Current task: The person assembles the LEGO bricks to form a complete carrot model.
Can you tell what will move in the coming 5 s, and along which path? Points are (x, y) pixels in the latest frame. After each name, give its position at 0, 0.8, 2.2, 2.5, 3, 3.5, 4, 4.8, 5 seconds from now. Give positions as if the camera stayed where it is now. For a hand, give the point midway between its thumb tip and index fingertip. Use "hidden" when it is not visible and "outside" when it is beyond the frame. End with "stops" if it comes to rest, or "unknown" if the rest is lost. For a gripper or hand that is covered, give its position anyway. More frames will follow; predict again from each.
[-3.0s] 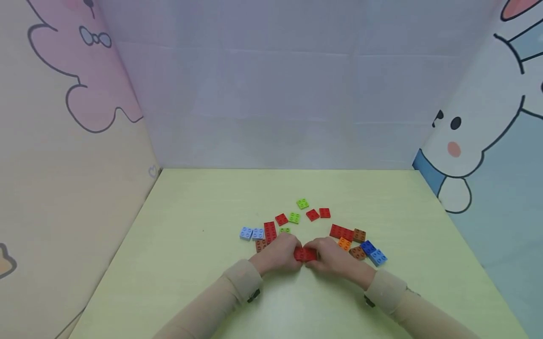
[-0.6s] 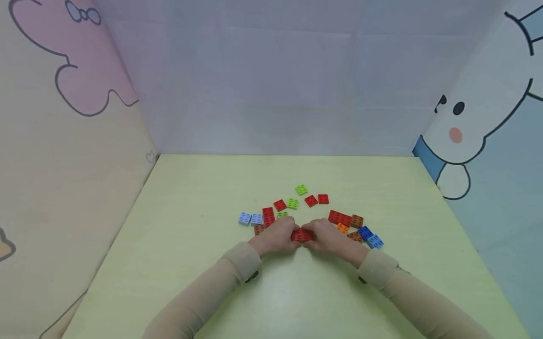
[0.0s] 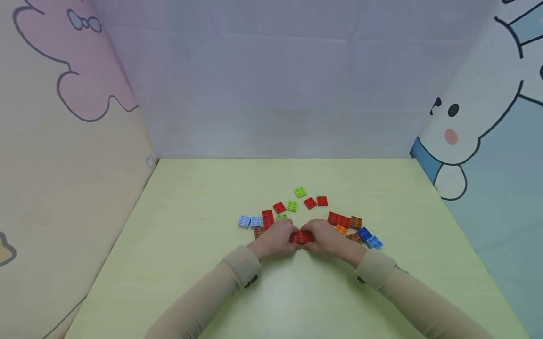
long red LEGO brick: (339, 220) (339, 220) (335, 217) (334, 211) (325, 217) (319, 224) (315, 227) stops
left hand: (298, 245) (297, 240) (296, 237) (296, 236) stops
right hand: (298, 241) (302, 241) (328, 220) (326, 214) (317, 221) (310, 229) (306, 231) stops

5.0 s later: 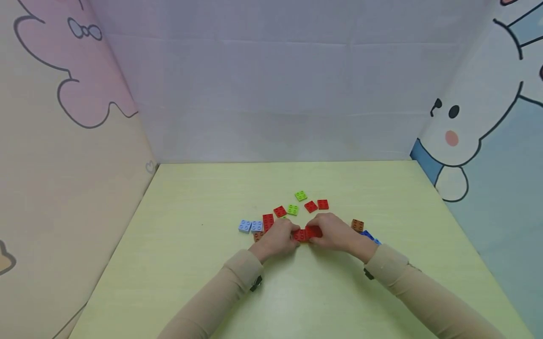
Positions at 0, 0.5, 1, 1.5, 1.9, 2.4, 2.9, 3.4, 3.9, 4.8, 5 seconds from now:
long red LEGO brick: (268, 222) (268, 222) (268, 222) (268, 222) (268, 222) (268, 222) (271, 218) (271, 211) (282, 215) (293, 226) (293, 226)
left hand: (298, 236) (298, 234) (298, 233) (298, 234) (293, 229) (272, 219) (272, 224) (270, 211) (281, 215) (294, 228) (294, 228)

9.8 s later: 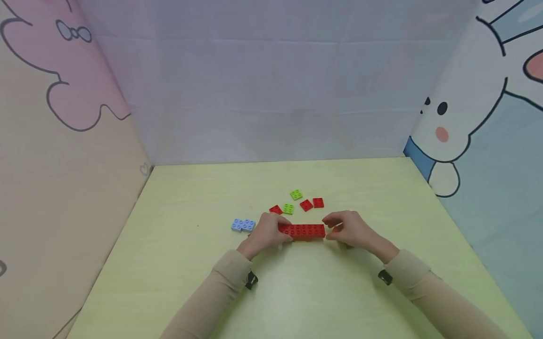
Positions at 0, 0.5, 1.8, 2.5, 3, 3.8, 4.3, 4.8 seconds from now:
brown square LEGO brick: (354, 222) (354, 222) (352, 220) (334, 219) (323, 224) stops
right hand: (322, 229) (344, 222) (345, 220) (327, 219) (316, 226) (313, 229) stops

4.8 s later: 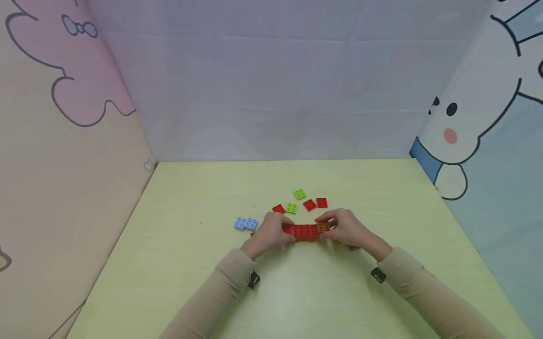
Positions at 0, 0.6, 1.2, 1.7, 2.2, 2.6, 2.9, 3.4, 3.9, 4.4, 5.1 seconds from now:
light blue square LEGO brick: (240, 223) (240, 223) (240, 223) (240, 223) (240, 223) (240, 223) (240, 223) (237, 222) (259, 220) (279, 222) (286, 227)
left hand: (294, 233) (294, 234) (294, 234) (288, 230) (255, 213) (241, 218) (239, 223) (236, 223) (259, 221) (280, 224) (287, 228)

